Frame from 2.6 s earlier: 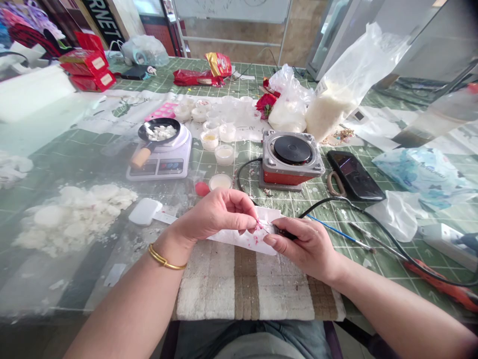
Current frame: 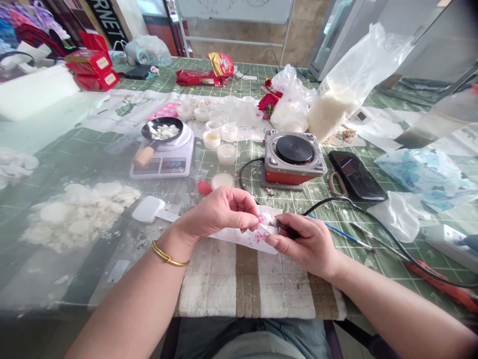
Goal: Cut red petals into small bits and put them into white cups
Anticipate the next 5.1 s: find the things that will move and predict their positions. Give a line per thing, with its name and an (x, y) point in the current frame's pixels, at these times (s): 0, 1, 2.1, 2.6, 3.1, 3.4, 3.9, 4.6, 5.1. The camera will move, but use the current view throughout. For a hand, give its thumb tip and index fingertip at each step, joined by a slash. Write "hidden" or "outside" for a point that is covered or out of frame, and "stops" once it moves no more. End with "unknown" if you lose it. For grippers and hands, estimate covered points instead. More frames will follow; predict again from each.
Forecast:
red-handled thread snips: (286, 229) (285, 230) (284, 230) (284, 230) (285, 229) (284, 229) (274, 223) (278, 262) (292, 264)
left hand: (259, 223)/(258, 220) (257, 222)/(259, 222) (260, 223)/(259, 222) (260, 221)/(260, 221) (260, 222)/(259, 221) (261, 224)/(260, 223) (255, 216)/(254, 222) (236, 185)/(241, 185) (228, 183)/(221, 175)
right hand: (268, 240)/(273, 230) (269, 236)/(274, 232) (266, 238)/(274, 236) (267, 239)/(273, 231) (267, 238)/(273, 231) (268, 236)/(274, 235) (275, 228)/(276, 222) (284, 260)/(289, 262) (294, 227)/(293, 223)

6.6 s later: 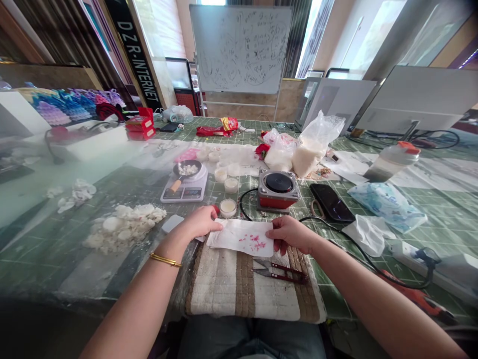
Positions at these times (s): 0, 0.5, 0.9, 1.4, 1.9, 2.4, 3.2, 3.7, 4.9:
white paper sheet: (240, 237) (233, 229) (219, 192) (215, 190) (223, 196) (217, 219) stops
small white cup of wax: (228, 208) (228, 208) (228, 208) (228, 208) (228, 208) (228, 208) (239, 204) (254, 221) (254, 228)
blue paintbrush: hidden hidden hidden hidden hidden hidden (328, 247) (310, 190) (289, 208)
left hand: (221, 227)/(216, 222) (215, 212)/(211, 213) (207, 180)/(200, 172) (206, 194)/(202, 182) unknown
right hand: (265, 236)/(269, 236) (257, 227)/(258, 231) (241, 194)/(240, 199) (236, 198)/(235, 200) (250, 199)/(249, 196) (289, 230)/(287, 228) (344, 251)/(336, 254) (312, 196)/(313, 193) (294, 224)/(286, 217)

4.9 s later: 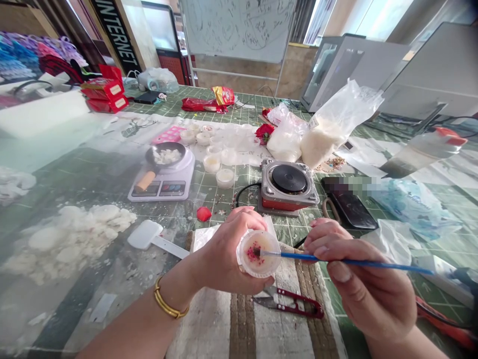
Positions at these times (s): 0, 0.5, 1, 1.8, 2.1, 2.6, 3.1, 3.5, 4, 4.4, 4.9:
blue paintbrush: (345, 261) (351, 265) (362, 270) (333, 264) (330, 265) (339, 273) (344, 263) (359, 267) (350, 262) (341, 261) (346, 259)
left hand: (274, 281)/(270, 237) (273, 284)/(269, 237) (272, 281)/(266, 235) (273, 284)/(269, 239) (273, 285)/(270, 238) (273, 283)/(268, 238) (273, 286)/(268, 239) (273, 284)/(269, 240) (272, 290)/(270, 244) (273, 292)/(270, 246) (269, 287)/(269, 244)
right hand: (334, 269)/(322, 259) (341, 271)/(326, 258) (369, 278)/(348, 269) (326, 273)/(313, 261) (322, 275)/(309, 264) (335, 282)/(319, 270) (344, 275)/(326, 263) (358, 274)/(341, 265) (347, 268)/(327, 259) (342, 270)/(322, 260) (349, 264)/(331, 257)

